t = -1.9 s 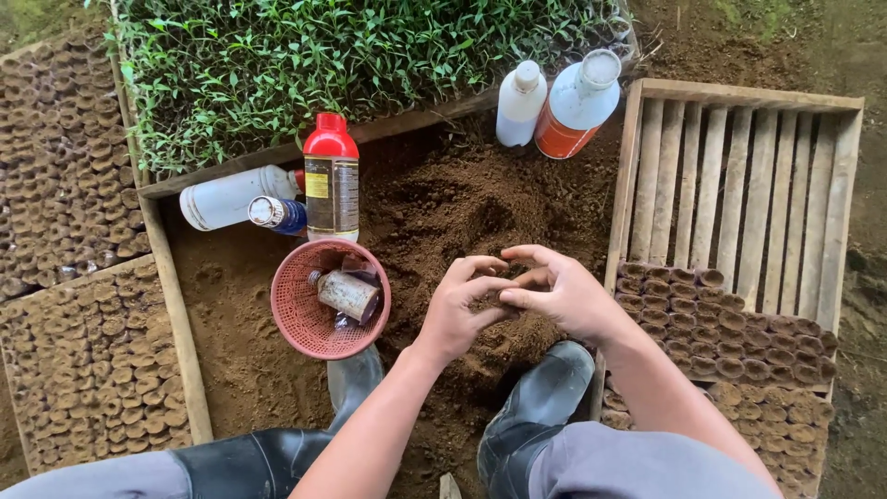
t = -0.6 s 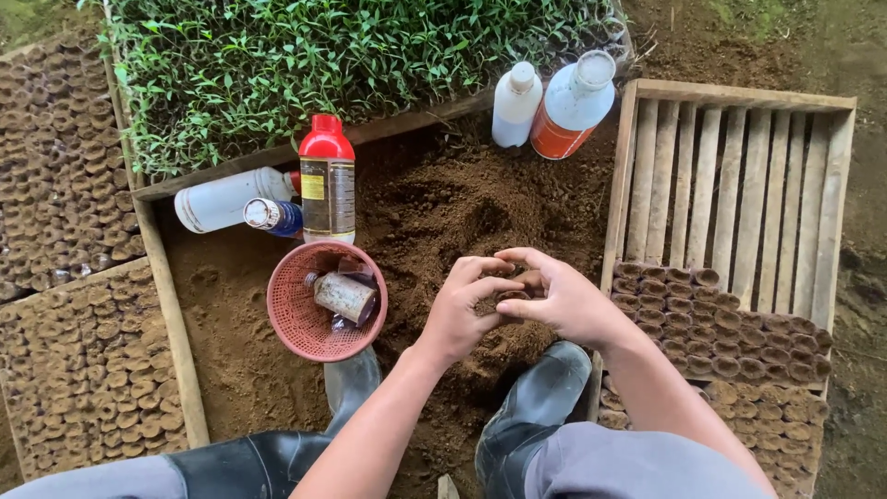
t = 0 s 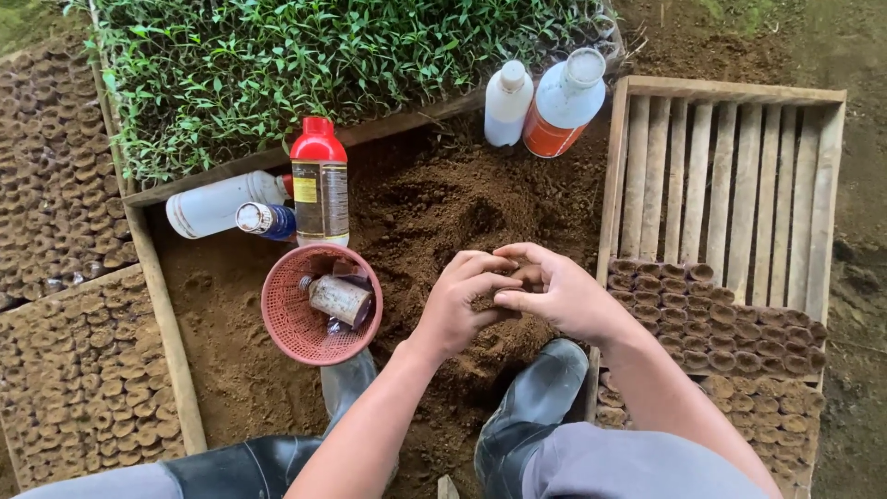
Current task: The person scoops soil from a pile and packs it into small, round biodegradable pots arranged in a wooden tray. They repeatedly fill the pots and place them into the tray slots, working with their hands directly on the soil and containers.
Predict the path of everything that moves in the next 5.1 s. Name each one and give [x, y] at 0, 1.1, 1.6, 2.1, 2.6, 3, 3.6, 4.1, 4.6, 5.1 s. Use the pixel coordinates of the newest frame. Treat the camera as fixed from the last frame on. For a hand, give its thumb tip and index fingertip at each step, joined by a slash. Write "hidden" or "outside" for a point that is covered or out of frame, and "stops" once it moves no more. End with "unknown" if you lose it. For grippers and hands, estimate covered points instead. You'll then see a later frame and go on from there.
small soil-filled seedling pot: [504, 287] [533, 292] [568, 284] [653, 262] [635, 255] [629, 257] stops
left hand: [518, 310]/[519, 285] [551, 304]/[552, 286] [587, 296]/[587, 274] [638, 278]/[627, 235] [635, 282]/[621, 239] [625, 283]/[622, 243] [625, 287]/[622, 248] [636, 284]/[622, 246] [539, 250]/[550, 252] [369, 256]/[366, 252]
right hand: [496, 300]/[494, 249] [542, 299]/[539, 251] [585, 290]/[583, 241] [668, 262]/[660, 232] [642, 251]/[640, 233] [631, 258]/[624, 243] [628, 256]/[627, 240] [638, 244]/[637, 227] [551, 272]/[535, 250] [427, 281]/[425, 265]

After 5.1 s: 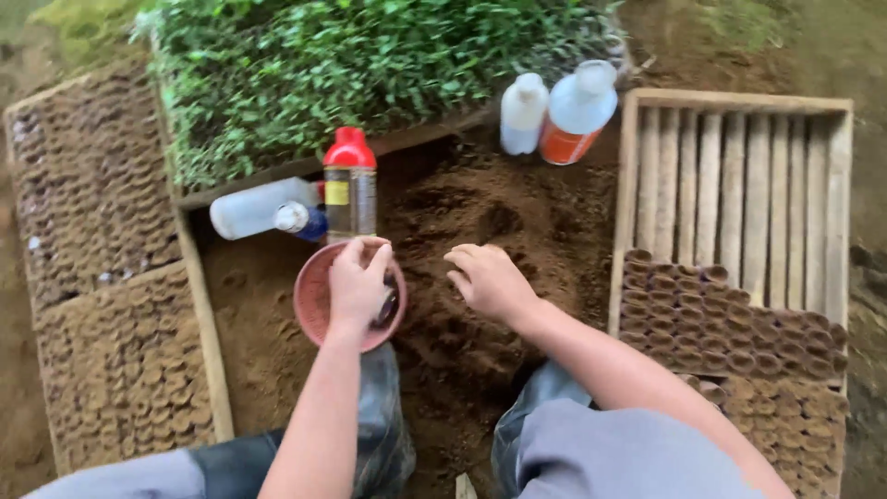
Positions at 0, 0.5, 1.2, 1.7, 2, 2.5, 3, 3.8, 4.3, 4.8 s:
small soil-filled seedling pot: hidden hidden hidden [446, 290] [489, 283] [497, 270] [507, 284] [519, 278] [513, 277] [518, 269]
left hand: [394, 250]/[391, 246] [342, 320]/[350, 325] [352, 312]/[342, 314] [439, 266]/[452, 293] [488, 285]/[491, 283] [498, 273]/[501, 275] [508, 282]/[508, 280] [517, 279]/[509, 272] [509, 281]/[500, 275] [516, 273]/[508, 274]
right hand: [448, 273]/[446, 259] [397, 315]/[388, 306] [395, 310]/[382, 294] [462, 286]/[458, 279] [498, 281]/[492, 278] [507, 280]/[506, 269] [513, 291]/[502, 279] [520, 294]/[519, 289] [519, 293]/[518, 286] [529, 274]/[521, 267]

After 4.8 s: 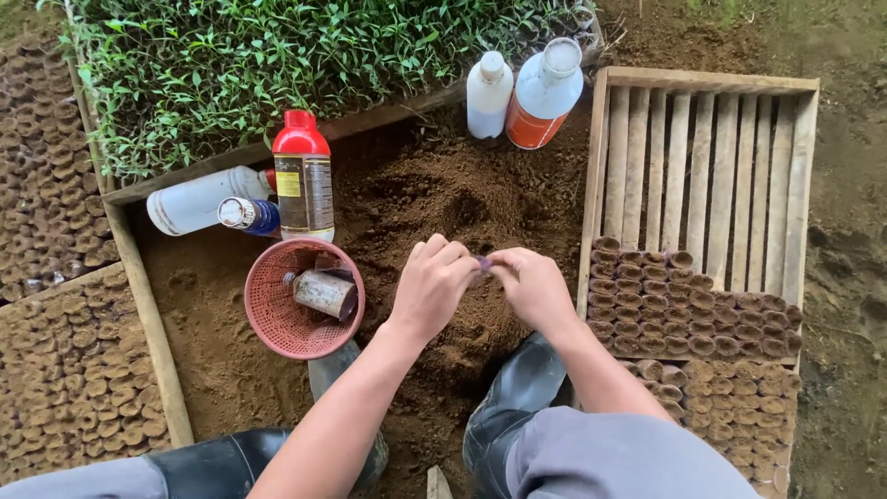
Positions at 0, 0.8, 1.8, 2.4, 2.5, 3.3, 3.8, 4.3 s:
small soil-filled seedling pot: [482, 265] [467, 250] [434, 275] [472, 287] [476, 287] [478, 289] [449, 282] [448, 283]
left hand: [480, 269]/[472, 271] [458, 268]/[464, 252] [435, 309]/[440, 286] [477, 330]/[473, 307] [483, 336]/[477, 305] [483, 335]/[478, 295] [465, 340]/[458, 285] [465, 341]/[456, 290]
right hand: [495, 269]/[486, 262] [496, 319]/[464, 295] [487, 303]/[467, 298] [493, 286]/[469, 289] [493, 283]/[469, 281] [485, 285]/[475, 286] [485, 275]/[470, 255] [480, 297]/[476, 291]

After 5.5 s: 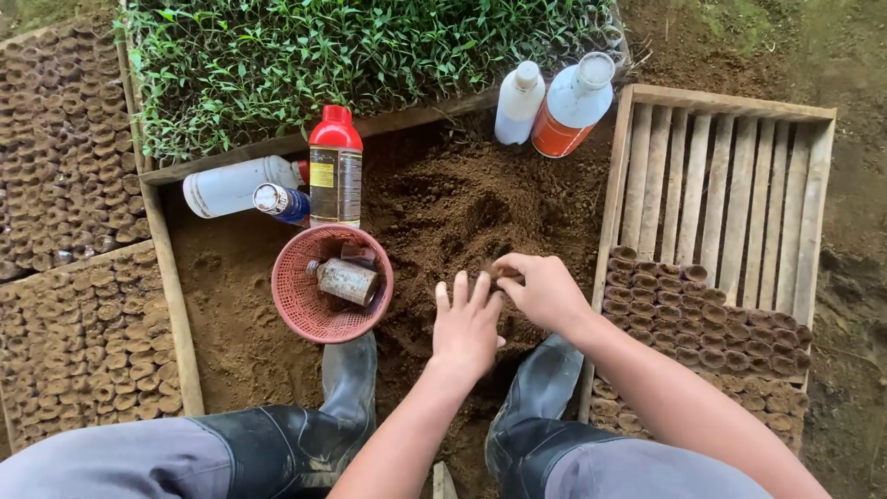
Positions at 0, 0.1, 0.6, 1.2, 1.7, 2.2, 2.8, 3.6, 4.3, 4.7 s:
small soil-filled seedling pot: [499, 277] [507, 279] [514, 281] [493, 292] [497, 294] [501, 293] [482, 289] [473, 279] [482, 292] [484, 294]
left hand: [503, 342]/[496, 298] [510, 346]/[504, 300] [496, 290]/[507, 279] [466, 261]/[510, 269] [473, 265]/[514, 286] [495, 287]/[514, 272] [505, 303]/[502, 273] [497, 289]/[486, 259] [500, 295]/[499, 270] [506, 294]/[505, 273]
right hand: [503, 283]/[493, 267] [506, 286]/[497, 269] [523, 279]/[510, 268] [500, 286]/[496, 278] [502, 295]/[508, 280] [510, 289]/[511, 281] [496, 276]/[496, 265] [492, 317]/[500, 312] [508, 287]/[478, 280] [517, 280]/[476, 277]

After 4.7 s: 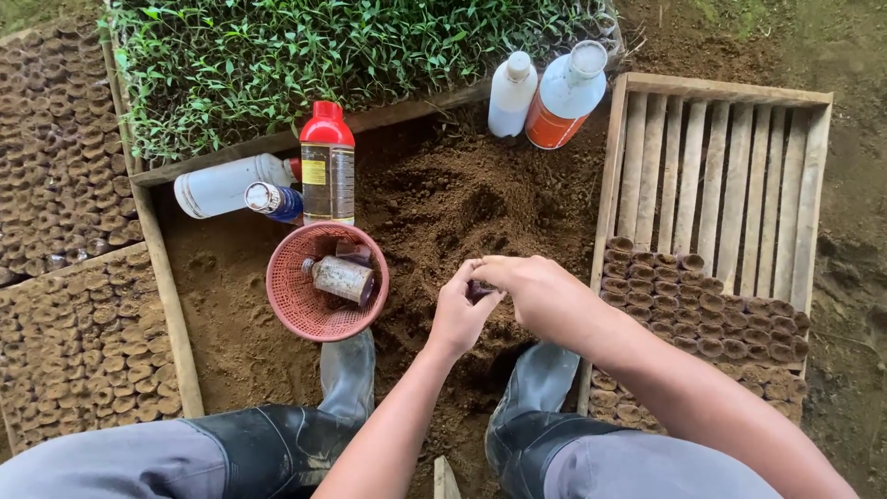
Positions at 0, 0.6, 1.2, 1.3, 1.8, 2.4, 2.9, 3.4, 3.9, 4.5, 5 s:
small soil-filled seedling pot: [478, 290] [485, 288] [488, 288] [488, 290] [472, 277] [479, 270] [477, 279] [480, 278] [491, 279] [489, 280] [481, 275]
left hand: [500, 290]/[498, 269] [515, 303]/[507, 280] [508, 296]/[515, 277] [508, 291]/[516, 275] [491, 275]/[490, 254] [483, 270]/[494, 250] [497, 281]/[495, 250] [501, 289]/[499, 257] [508, 294]/[508, 259] [499, 289]/[504, 261] [482, 274]/[502, 260]
right hand: [510, 276]/[469, 274] [490, 290]/[476, 263] [488, 288]/[488, 254] [489, 287]/[489, 253] [515, 296]/[519, 280] [502, 295]/[499, 293] [506, 270]/[506, 279] [520, 271]/[493, 260] [506, 268]/[492, 247] [490, 283]/[486, 253] [490, 333]/[485, 292]

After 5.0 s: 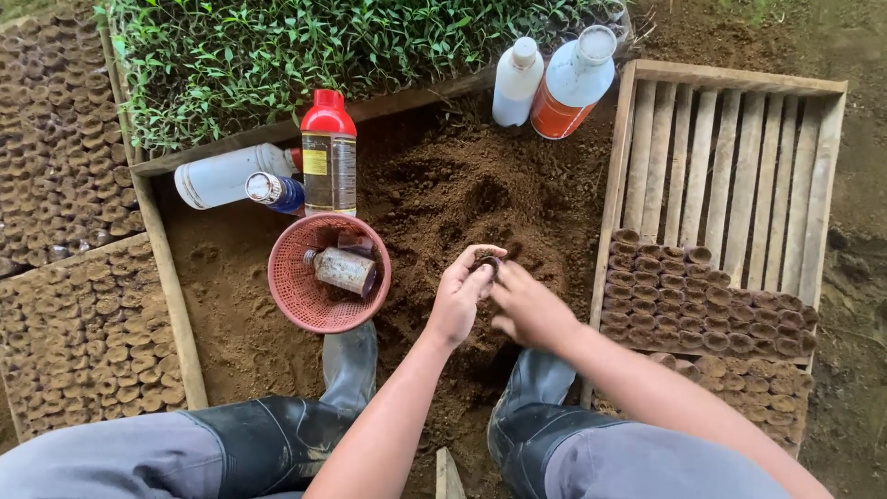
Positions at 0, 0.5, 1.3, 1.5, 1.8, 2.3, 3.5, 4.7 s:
left hand: [486, 267]/[506, 253] [497, 274]/[498, 248] [505, 287]/[500, 248] [505, 287]/[510, 255] [513, 294]/[520, 260] [506, 286]/[503, 264] [508, 285]/[510, 260] [463, 255]/[486, 252]
right hand: [493, 326]/[489, 285] [514, 284]/[508, 270] [516, 262]/[487, 254] [489, 270]/[491, 241] [486, 279]/[490, 240] [501, 259]/[501, 239] [496, 273]/[496, 244] [497, 267]/[503, 226]

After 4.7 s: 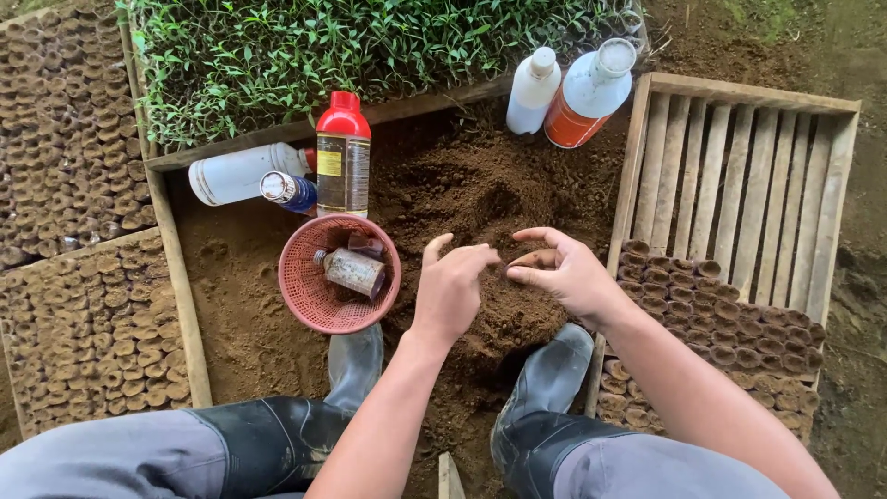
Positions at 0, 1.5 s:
left hand: [475, 262]/[498, 260] [512, 287]/[509, 265]

